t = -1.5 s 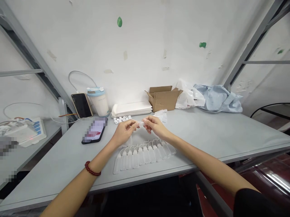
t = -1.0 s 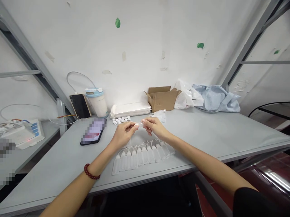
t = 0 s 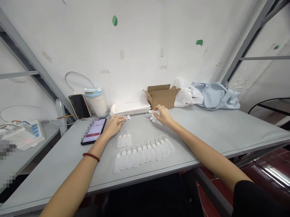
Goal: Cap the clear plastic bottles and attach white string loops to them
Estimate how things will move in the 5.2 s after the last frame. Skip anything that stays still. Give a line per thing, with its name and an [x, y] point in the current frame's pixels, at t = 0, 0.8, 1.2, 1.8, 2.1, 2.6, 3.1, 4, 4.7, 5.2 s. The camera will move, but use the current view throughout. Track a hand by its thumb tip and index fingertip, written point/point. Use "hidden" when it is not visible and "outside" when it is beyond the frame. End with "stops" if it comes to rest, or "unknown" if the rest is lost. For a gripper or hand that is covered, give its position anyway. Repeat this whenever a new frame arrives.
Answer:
clear plastic bottle: [129, 139] [129, 139] [129, 139] [139, 125] [144, 118] [148, 111] [150, 111] [141, 122] [142, 122] [143, 120]
left hand: [124, 121]/[127, 120] [122, 123]/[129, 121] [124, 119]/[127, 116] [127, 116]/[124, 120] [129, 120]/[125, 124] [138, 116]/[139, 117] [140, 118]/[142, 120] [140, 119]/[142, 122] stops
right hand: [154, 113]/[154, 111] [150, 113]/[148, 114] [136, 137]/[127, 140] [138, 129]/[137, 131] [143, 123]/[144, 122] [147, 115]/[151, 114] [149, 115]/[153, 109] [144, 123]/[144, 119] [142, 121]/[142, 117] [142, 120]/[142, 118]

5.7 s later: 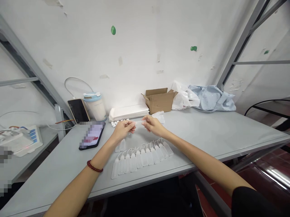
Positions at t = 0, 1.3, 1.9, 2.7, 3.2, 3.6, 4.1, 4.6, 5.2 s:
clear plastic bottle: [140, 124] [141, 124] [140, 125] [142, 125] [141, 126] [152, 115] [153, 117] hidden hidden
small white bottle cap: [135, 125] [137, 126] [136, 126] [139, 126] [138, 126] [147, 114] hidden hidden hidden
left hand: [138, 123]/[135, 126] [140, 127]/[138, 134] [140, 125]/[138, 131] [141, 128]/[139, 131] [139, 127]/[138, 128] [120, 123]/[123, 122] [123, 126]/[125, 125] [126, 127]/[127, 125] [127, 124]/[128, 122]
right hand: [142, 123]/[143, 122] [143, 120]/[143, 124] [142, 121]/[142, 123] [141, 121]/[149, 126] [142, 121]/[147, 126] [152, 115]/[150, 112] [153, 116]/[150, 113] [148, 123]/[148, 124] [129, 150]/[121, 146]

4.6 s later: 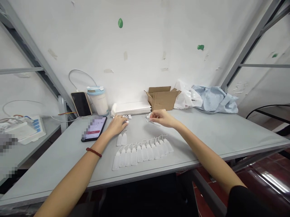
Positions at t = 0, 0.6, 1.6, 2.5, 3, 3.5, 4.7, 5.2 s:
clear plastic bottle: [124, 139] [125, 140] [144, 121] [141, 124] stops
small white bottle cap: hidden hidden [132, 119] [137, 124] stops
left hand: [128, 122]/[129, 121] [129, 120]/[130, 118] [133, 120]/[134, 120] [138, 123]/[134, 129] [140, 122]/[140, 123] [141, 123]/[141, 124] [140, 120]/[138, 128] [140, 121]/[136, 129]
right hand: [150, 120]/[150, 121] [130, 144]/[122, 140] [143, 124]/[142, 124] [143, 124]/[144, 123] [143, 120]/[146, 120] [143, 119]/[146, 121] [140, 125]/[143, 124] [140, 124]/[143, 124]

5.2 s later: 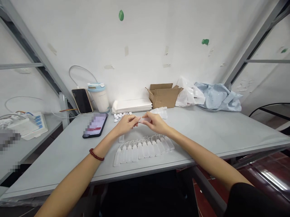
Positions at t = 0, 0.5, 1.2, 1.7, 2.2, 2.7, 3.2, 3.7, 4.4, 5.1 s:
clear plastic bottle: [142, 120] [143, 121] [141, 121] [142, 122] [143, 119] [149, 113] [151, 114] hidden hidden hidden
clear plastic bottle: [121, 139] [121, 139] [121, 139] [121, 139] [121, 139] [121, 139] [121, 139] [127, 131] [142, 119] [142, 119]
small white bottle cap: [138, 120] [139, 120] [138, 121] [139, 122] [143, 117] [146, 113] hidden hidden hidden hidden
left hand: [141, 118]/[137, 126] [142, 120]/[139, 125] [142, 116]/[138, 126] [144, 120]/[138, 127] [143, 118]/[139, 126] [118, 122]/[120, 122] [121, 123]/[120, 127] [132, 127]/[124, 129] [137, 116]/[141, 116] [137, 116]/[136, 114]
right hand: [140, 121]/[144, 121] [141, 121]/[146, 122] [141, 121]/[142, 120] [141, 123]/[144, 128] [142, 119]/[142, 125] [150, 116]/[148, 113] [152, 114]/[150, 114] [147, 117]/[146, 117] [140, 125]/[139, 118] [140, 125]/[139, 120]

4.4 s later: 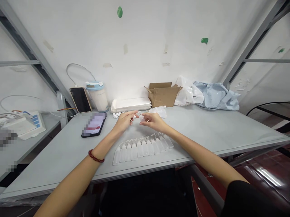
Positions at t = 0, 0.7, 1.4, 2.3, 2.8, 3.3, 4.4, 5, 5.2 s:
small white bottle cap: [135, 117] [137, 117] [137, 116] [138, 118] [139, 118] [138, 118] [138, 116] [142, 118] [138, 116]
left hand: [136, 115]/[140, 115] [136, 115]/[135, 113] [134, 115]/[132, 112] [139, 117]/[137, 117] [141, 120]/[142, 117] [143, 116]/[139, 124] [140, 113]/[139, 122] [145, 119]/[142, 123] [140, 114]/[136, 123]
right hand: [140, 124]/[138, 117] [139, 124]/[139, 119] [141, 124]/[139, 118] [142, 122]/[138, 116] [142, 120]/[139, 115] [142, 121]/[139, 113] [143, 117]/[142, 115] [145, 110]/[150, 120] [141, 117]/[142, 119]

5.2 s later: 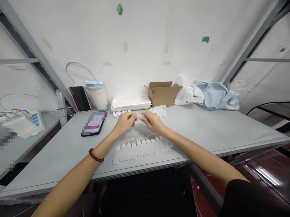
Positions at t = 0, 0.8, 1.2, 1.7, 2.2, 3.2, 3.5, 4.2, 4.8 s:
clear plastic bottle: [141, 116] [150, 110] [151, 114] hidden hidden hidden hidden hidden hidden
clear plastic bottle: [169, 143] [169, 143] [169, 143] [169, 143] [170, 134] [143, 122] stops
small white bottle cap: [137, 116] [147, 109] hidden hidden hidden hidden hidden hidden hidden
left hand: [139, 113]/[136, 122] [123, 112]/[125, 113] [129, 116]/[133, 113] [128, 118]/[131, 117] [131, 119]/[131, 117] [142, 120]/[144, 120] [142, 120]/[143, 117] [142, 120]/[143, 120] [142, 120]/[143, 120]
right hand: [140, 117]/[142, 118] [151, 111]/[149, 108] [150, 115]/[149, 114] [165, 138]/[172, 136] [168, 134]/[171, 133] [142, 126]/[144, 127] stops

